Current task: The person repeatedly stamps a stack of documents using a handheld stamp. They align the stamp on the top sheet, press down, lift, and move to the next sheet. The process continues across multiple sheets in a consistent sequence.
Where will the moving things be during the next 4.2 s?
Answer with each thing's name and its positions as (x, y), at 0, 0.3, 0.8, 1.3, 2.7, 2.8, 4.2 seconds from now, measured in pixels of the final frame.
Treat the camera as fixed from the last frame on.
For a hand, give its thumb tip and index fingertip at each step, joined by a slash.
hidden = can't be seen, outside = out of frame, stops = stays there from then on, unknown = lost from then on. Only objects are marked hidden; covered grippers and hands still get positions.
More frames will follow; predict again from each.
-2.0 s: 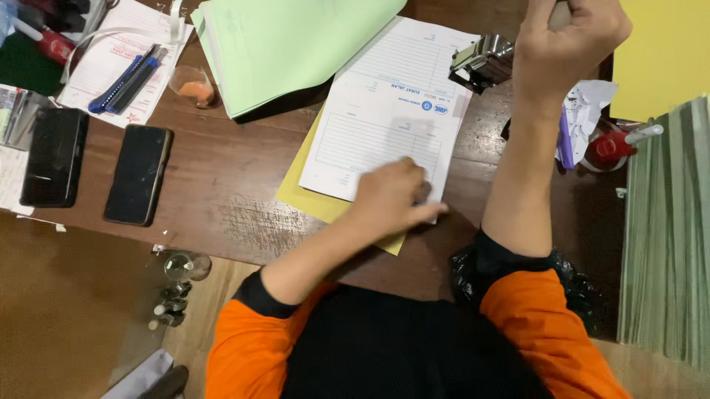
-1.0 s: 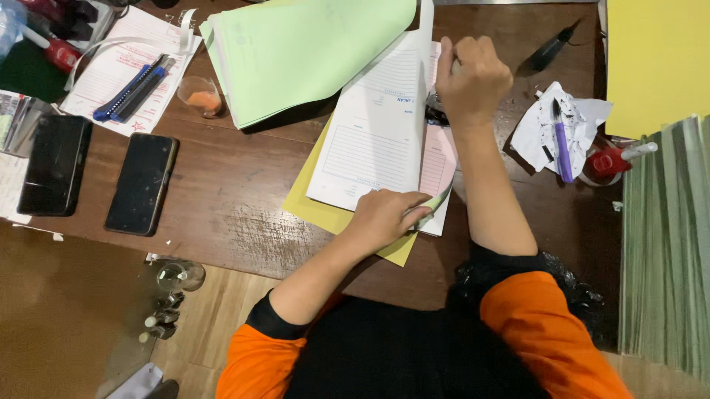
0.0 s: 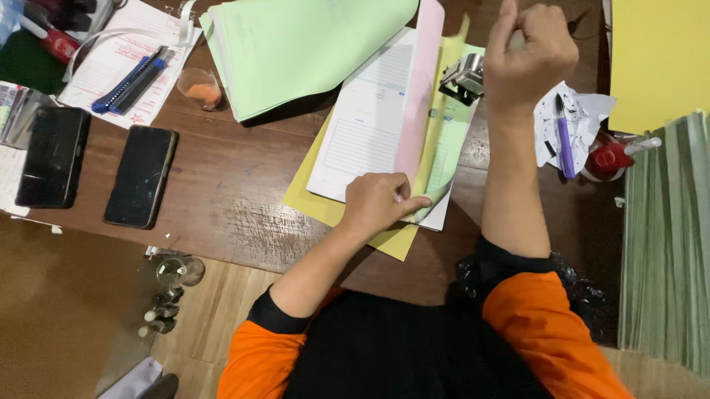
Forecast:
metal handheld numbering stamp: (467, 78) (439, 97) (447, 91) (437, 101) (440, 101) (461, 79) (439, 100)
left hand: (431, 201)/(403, 202) (431, 203)/(395, 197) (427, 202)/(416, 195) (429, 202)/(432, 158) (428, 203)/(422, 194) (429, 201)/(410, 200) (429, 203)/(419, 193)
right hand: outside/(513, 43) (455, 28)/(462, 54) (473, 21)/(468, 51) (450, 35)/(455, 61) (457, 29)/(461, 56) (502, 4)/(494, 40) (451, 33)/(451, 56)

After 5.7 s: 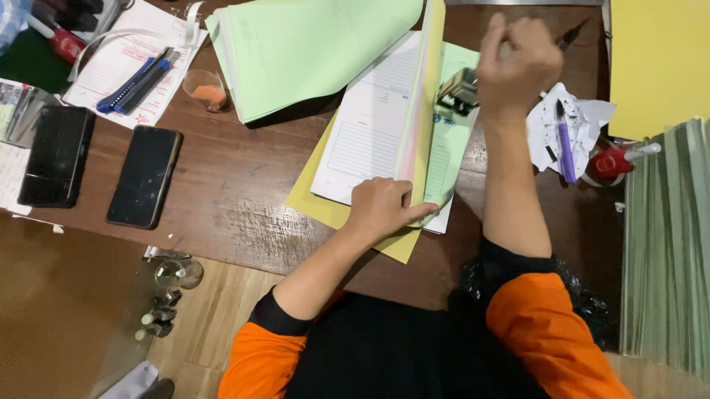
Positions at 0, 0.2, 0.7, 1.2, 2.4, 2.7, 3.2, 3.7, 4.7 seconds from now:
metal handheld numbering stamp: (461, 90) (446, 102) (454, 95) (458, 95) (470, 98) (460, 96) (466, 97) (488, 82) (475, 84)
left hand: (437, 208)/(400, 211) (437, 207)/(401, 208) (434, 208)/(423, 202) (183, 63)/(156, 40) (188, 103)/(177, 96) (216, 104)/(191, 71) (279, 87)/(286, 103) (441, 209)/(438, 195) (440, 216)/(397, 212)
right hand: (503, 17)/(499, 55) (461, 34)/(469, 61) (481, 24)/(478, 59) (482, 18)/(481, 47) (486, 23)/(497, 51) (456, 52)/(470, 50) (461, 39)/(478, 54) (520, 3)/(522, 40) (516, 4)/(511, 47)

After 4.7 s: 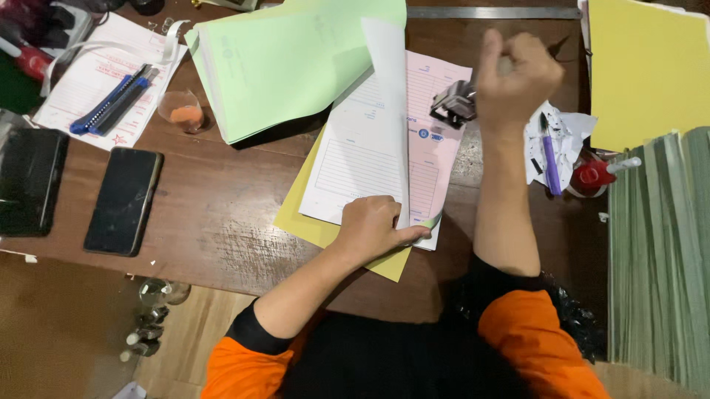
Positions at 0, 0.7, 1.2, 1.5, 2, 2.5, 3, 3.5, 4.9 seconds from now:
metal handheld numbering stamp: (457, 103) (437, 115) (431, 122) (452, 102) (426, 123) (456, 98) (425, 124) stops
left hand: (428, 234)/(385, 229) (421, 224)/(411, 217) (423, 229)/(424, 174) (421, 223)/(401, 221) (424, 225)/(413, 161) (419, 220)/(405, 218) (419, 225)/(408, 227) (424, 227)/(401, 175) (421, 225)/(381, 224)
right hand: (494, 27)/(491, 67) (452, 51)/(452, 79) (440, 59)/(444, 82) (488, 33)/(480, 70) (435, 65)/(440, 86) (504, 25)/(496, 63) (437, 66)/(441, 88) (437, 59)/(445, 83) (438, 57)/(445, 82)

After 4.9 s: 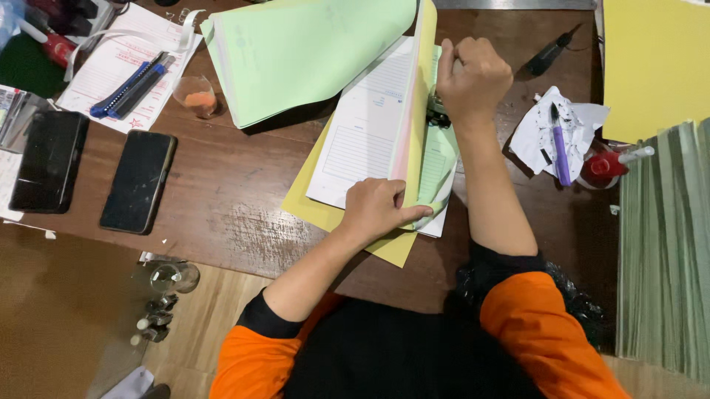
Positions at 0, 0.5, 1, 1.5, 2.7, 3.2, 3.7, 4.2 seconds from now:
metal handheld numbering stamp: (439, 106) (442, 104) (469, 92) (470, 86) (434, 112) (463, 100) (458, 100) (491, 83)
stack of multicolored printed forms: (379, 136) (381, 134) (395, 135) (394, 137) (394, 140) (394, 140) (394, 140) (392, 133)
left hand: (430, 211)/(391, 209) (434, 210)/(417, 142) (203, 77)/(199, 86) (382, 174)/(327, 112) (244, 99)/(194, 73) (176, 104)/(165, 92) (206, 107)/(204, 102) (459, 235)/(428, 215)
right hand: (451, 41)/(458, 67) (458, 41)/(461, 71) (502, 12)/(502, 50) (512, 9)/(506, 51) (447, 50)/(454, 76) (484, 28)/(494, 58) (458, 58)/(473, 56) outside/(535, 42)

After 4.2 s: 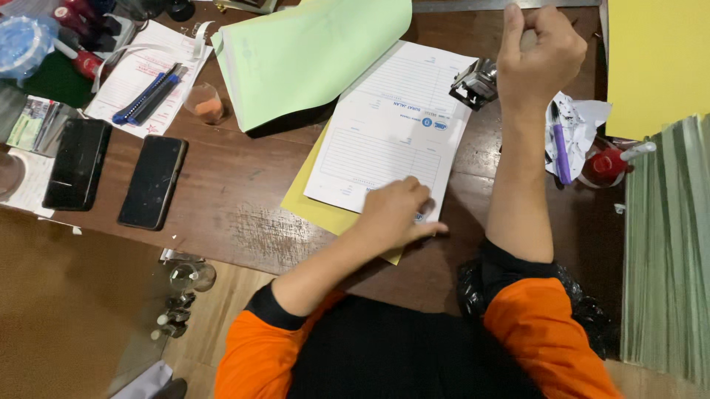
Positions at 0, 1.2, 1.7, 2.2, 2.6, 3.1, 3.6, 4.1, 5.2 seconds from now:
metal handheld numbering stamp: (478, 82) (437, 105) (430, 110) (437, 106) (433, 109) (456, 87) (441, 97) (430, 112) (432, 109)
left hand: (449, 232)/(420, 212) (420, 209)/(418, 202) (422, 209)/(414, 158) (424, 211)/(390, 214) (422, 208)/(413, 161) (424, 211)/(391, 213) (423, 210)/(409, 205) (422, 211)/(420, 206) (425, 212)/(391, 215)
right hand: outside/(520, 41) (448, 39)/(453, 65) (439, 46)/(449, 69) (454, 38)/(454, 68) (443, 43)/(449, 68) (498, 11)/(499, 49) (466, 30)/(464, 59) (439, 51)/(447, 74) (443, 43)/(453, 68)

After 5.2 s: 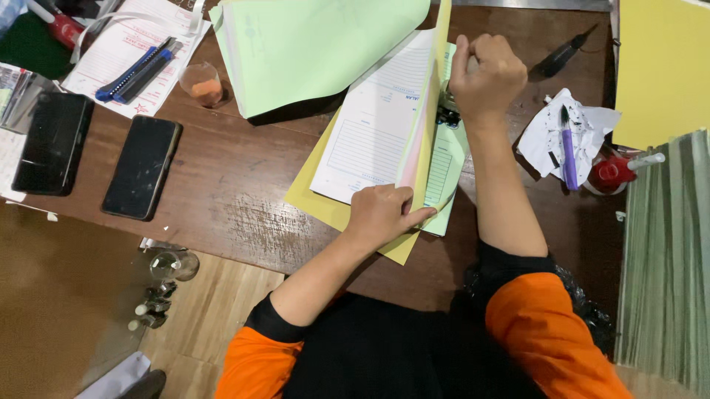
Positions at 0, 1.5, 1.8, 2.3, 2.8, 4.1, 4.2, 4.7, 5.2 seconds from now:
metal handheld numbering stamp: (448, 106) (454, 98) (448, 104) (468, 94) (447, 102) (499, 77) (503, 77) stops
left hand: (434, 213)/(398, 215) (229, 129)/(218, 117) (228, 130)/(227, 127) (227, 134)/(227, 132) (228, 133)/(229, 132) (215, 97)/(169, 39) (223, 96)/(195, 82) (202, 63)/(205, 71) (452, 228)/(449, 184)
right hand: (465, 38)/(473, 65) (481, 24)/(481, 62) (465, 39)/(476, 63) (511, 17)/(506, 56) (463, 36)/(475, 65) outside/(564, 60) outside/(572, 53) outside/(565, 44) (584, 2)/(585, 57)

